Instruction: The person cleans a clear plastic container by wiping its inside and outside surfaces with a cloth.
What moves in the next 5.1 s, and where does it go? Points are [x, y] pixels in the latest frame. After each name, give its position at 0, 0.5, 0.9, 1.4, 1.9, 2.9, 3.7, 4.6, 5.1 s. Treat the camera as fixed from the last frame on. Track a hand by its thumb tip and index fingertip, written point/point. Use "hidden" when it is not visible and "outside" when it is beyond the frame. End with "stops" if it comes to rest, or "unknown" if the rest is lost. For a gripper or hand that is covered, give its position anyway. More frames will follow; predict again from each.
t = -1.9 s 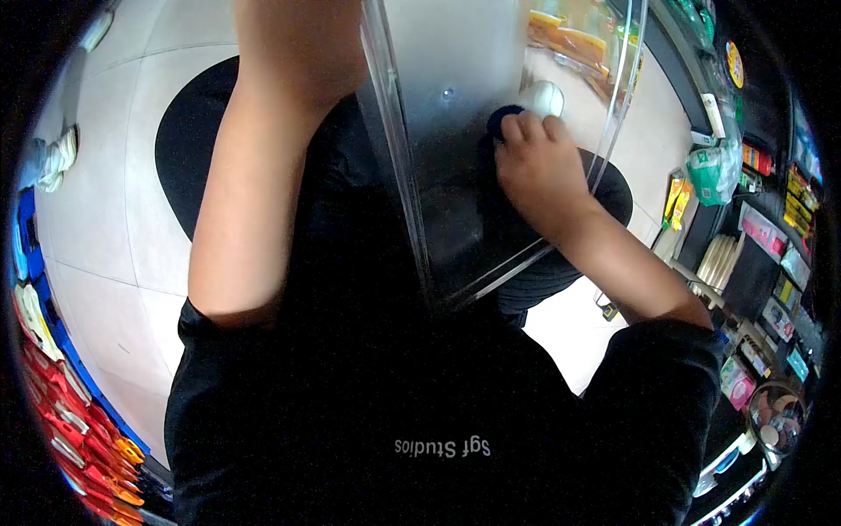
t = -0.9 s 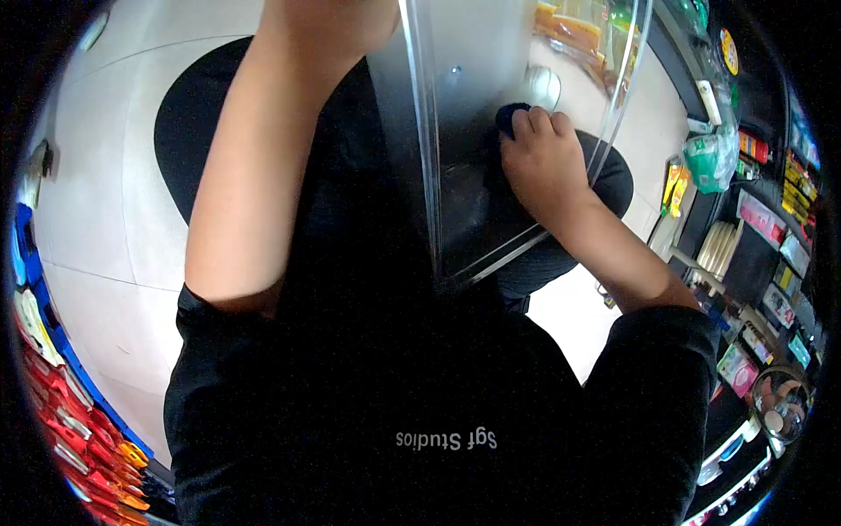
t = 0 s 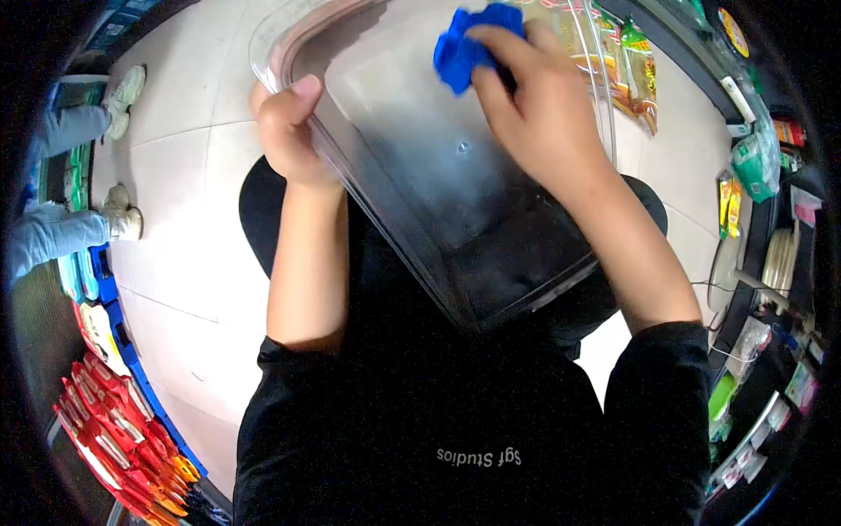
clear plastic container: [447, 138] [440, 135] [446, 151] [444, 144] [457, 146] [440, 178] [446, 198] [434, 174] [451, 176]
blue cloth: [470, 42] [388, 158] [439, 124] [402, 130] [407, 139] [506, 157] [453, 275] [447, 253] [435, 229]
left hand: [293, 90]/[340, 13] [272, 117]/[317, 31] [263, 110]/[322, 20] [269, 96]/[323, 17] [283, 97]/[326, 15] [247, 87]/[307, 7] [247, 128]/[296, 30] [223, 75]/outside [246, 91]/outside
right hand: [479, 68]/[480, 49] [401, 188]/[402, 173] [453, 154]/[436, 123] [417, 169]/[411, 161] [416, 158]/[424, 134] [534, 151]/[527, 122] [463, 273]/[460, 261] [451, 266]/[439, 245] [443, 244]/[432, 224]

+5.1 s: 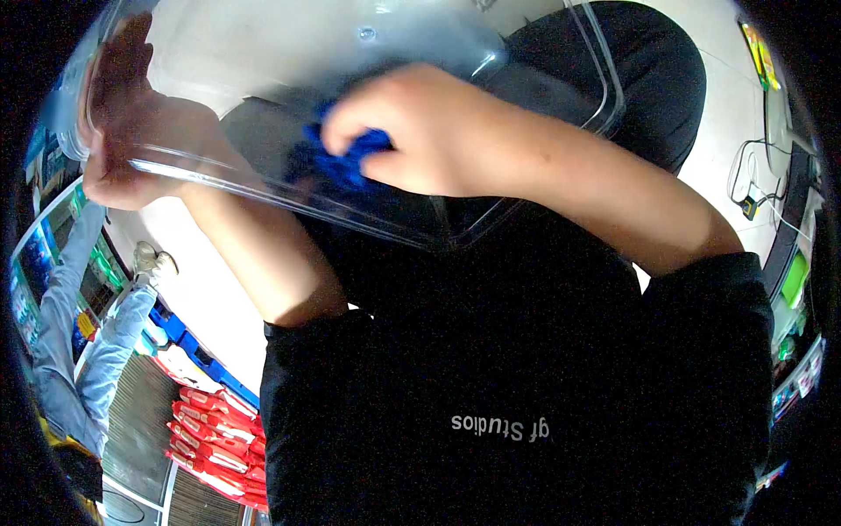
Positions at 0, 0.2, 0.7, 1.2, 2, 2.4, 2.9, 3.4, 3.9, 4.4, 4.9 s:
clear plastic container: [342, 85] [339, 94] [352, 94] [360, 102] [350, 97] [350, 86] [334, 57] [280, 49] [268, 45] [225, 55] [245, 61]
blue cloth: [355, 151] [365, 153] [415, 189] [425, 213] [385, 171] [367, 130] [512, 51] outside [461, 62] outside [467, 61]
left hand: [98, 175]/[102, 55] [103, 171]/[110, 60] [101, 174]/[107, 64] [100, 174]/[108, 66] [101, 160]/[109, 54] [105, 177]/[106, 66] [108, 132]/[128, 55] unknown
right hand: [373, 163]/[349, 147] [396, 158]/[370, 150] [429, 180]/[415, 170] [444, 214]/[430, 203] [398, 170]/[385, 156] [392, 141]/[381, 129] [541, 78]/[506, 44] [557, 39]/[544, 28] [487, 66]/[456, 57] outside [493, 69]/[478, 55]

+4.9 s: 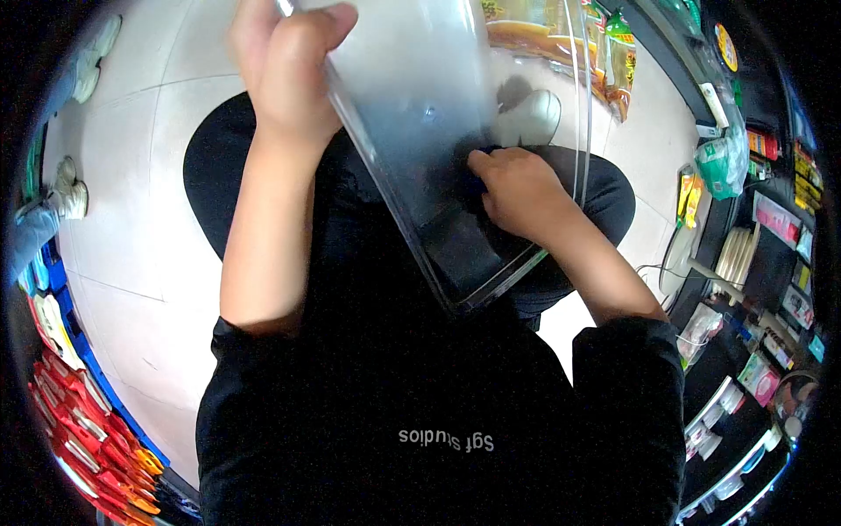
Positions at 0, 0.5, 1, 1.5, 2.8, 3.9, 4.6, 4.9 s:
clear plastic container: [453, 125] [458, 137] [463, 141] [442, 133] [433, 136] [455, 92] [445, 80] [439, 83]
blue cloth: [476, 171] [545, 41] [480, 156] [437, 239] [395, 212] [697, 164] [634, 105] [641, 98]
left hand: [337, 15]/outside outside [256, 0]/outside [226, 53]/outside [232, 60]/outside [292, 12]/outside [280, 14]/outside [287, 11]/outside
right hand: [491, 187]/[485, 170] [547, 60]/[548, 12] [491, 176]/[489, 163] [431, 242]/[421, 232] [415, 221]/[399, 205] [685, 146]/[702, 140] [685, 92]/[673, 85] [685, 86]/[687, 80]

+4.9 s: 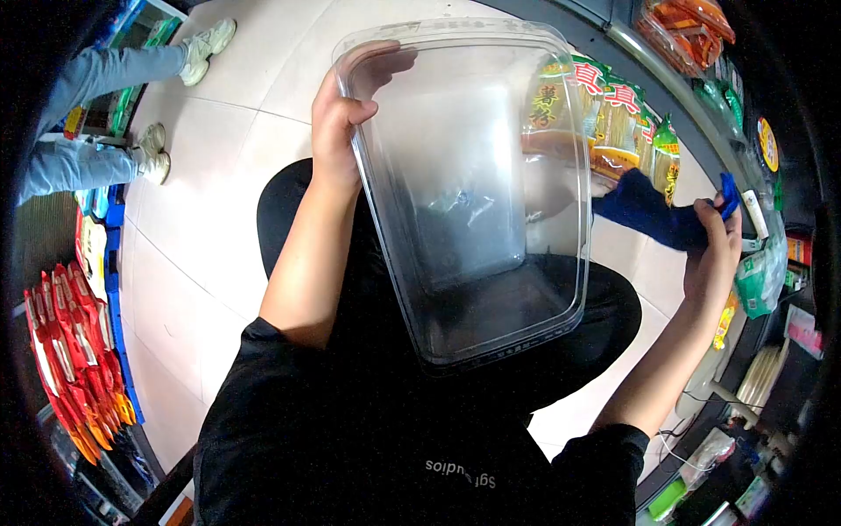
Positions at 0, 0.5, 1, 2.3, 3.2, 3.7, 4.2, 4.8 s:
clear plastic container: [467, 191] [456, 183] [454, 187] [459, 185] [554, 125] [479, 196] [485, 164] [502, 180]
blue cloth: [660, 213] [695, 320] [703, 239] [489, 290] [578, 278] [608, 295] [501, 202] [509, 196]
left hand: [363, 110]/[393, 44] [365, 113]/[395, 44] [365, 120]/[394, 43] [348, 125]/[378, 48] [590, 139]/[563, 58] [409, 108]/[482, 80] [407, 99]/[504, 87] [415, 96]/[516, 97]
right hand: [702, 197]/[707, 190] [699, 292]/[702, 280] [704, 257]/[697, 197] [511, 248]/[527, 252] [569, 257]/[587, 276] [639, 317]/[679, 262] [507, 258]/[472, 209] [522, 253]/[493, 197]

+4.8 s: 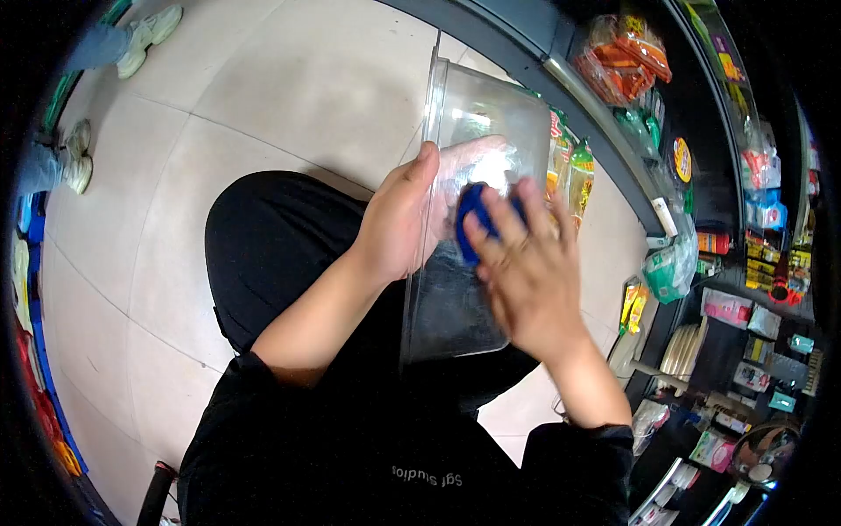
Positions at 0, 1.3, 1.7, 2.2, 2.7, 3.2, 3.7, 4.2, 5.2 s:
clear plastic container: [476, 208] [487, 221] [484, 223] [491, 230] [486, 230] [498, 211] [509, 217] [478, 213] [475, 202]
blue cloth: [478, 221] [540, 175] [628, 159] [480, 120] [481, 168] [500, 279] [498, 282] [483, 268] [452, 265]
left hand: [414, 128]/[486, 135] [435, 140]/[504, 153] [441, 127]/[514, 144] [461, 130]/[513, 140] [433, 120]/[486, 135] [498, 167]/[500, 175] [506, 191]/[495, 218] [449, 140]/[441, 180] [430, 221]/[467, 224]
right hand: [485, 268]/[468, 222] [534, 219]/[532, 177] [714, 144]/[721, 112] [545, 116]/[541, 42] [483, 208]/[481, 152] [483, 300]/[497, 252] [501, 285]/[505, 267] [476, 289]/[474, 257] [439, 294]/[459, 251]

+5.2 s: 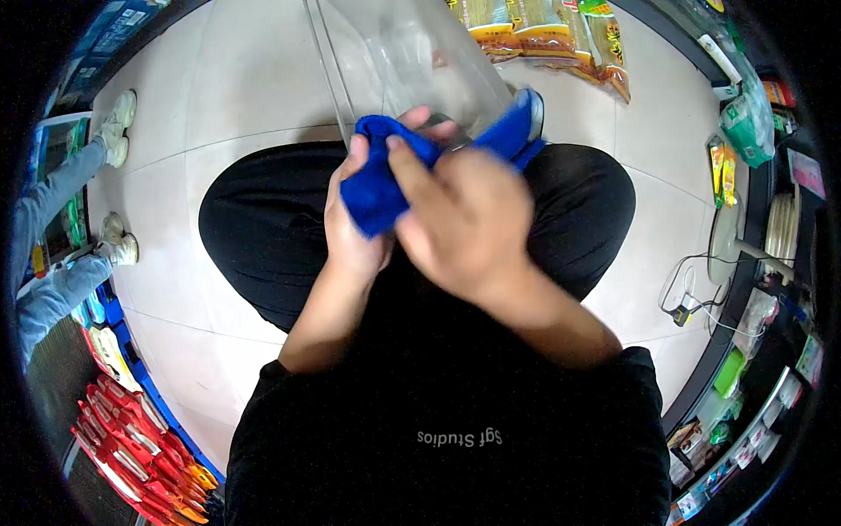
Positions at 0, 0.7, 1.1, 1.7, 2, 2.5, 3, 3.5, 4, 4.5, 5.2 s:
clear plastic container: [407, 85] [361, 105] [355, 120] [351, 132] [328, 140] [312, 125] [313, 122] [317, 121] [343, 129] [339, 122] [296, 137]
blue cloth: [401, 171] [392, 163] [402, 172] [423, 104] [453, 106] [403, 139] [381, 174] [360, 224] [448, 177] [514, 153] [410, 264]
left hand: [353, 134]/[421, 114] [284, 175]/[347, 124] [284, 191]/[321, 121] [253, 212]/[283, 161] [256, 232]/[295, 192] [236, 210]/[261, 143] [229, 209]/[253, 150] [222, 230]/[263, 165] [188, 231]/[233, 132] [184, 185]/[166, 134] [192, 230]/[236, 69]
right hand: [409, 210]/[393, 151] [390, 209]/[377, 183] [353, 214]/[374, 208] [386, 135]/[394, 82] [444, 105]/[446, 78] [389, 222]/[380, 171] [371, 238]/[368, 208] [354, 291]/[344, 255] [454, 208]/[460, 171] [457, 207]/[492, 161] [392, 318]/[399, 299]

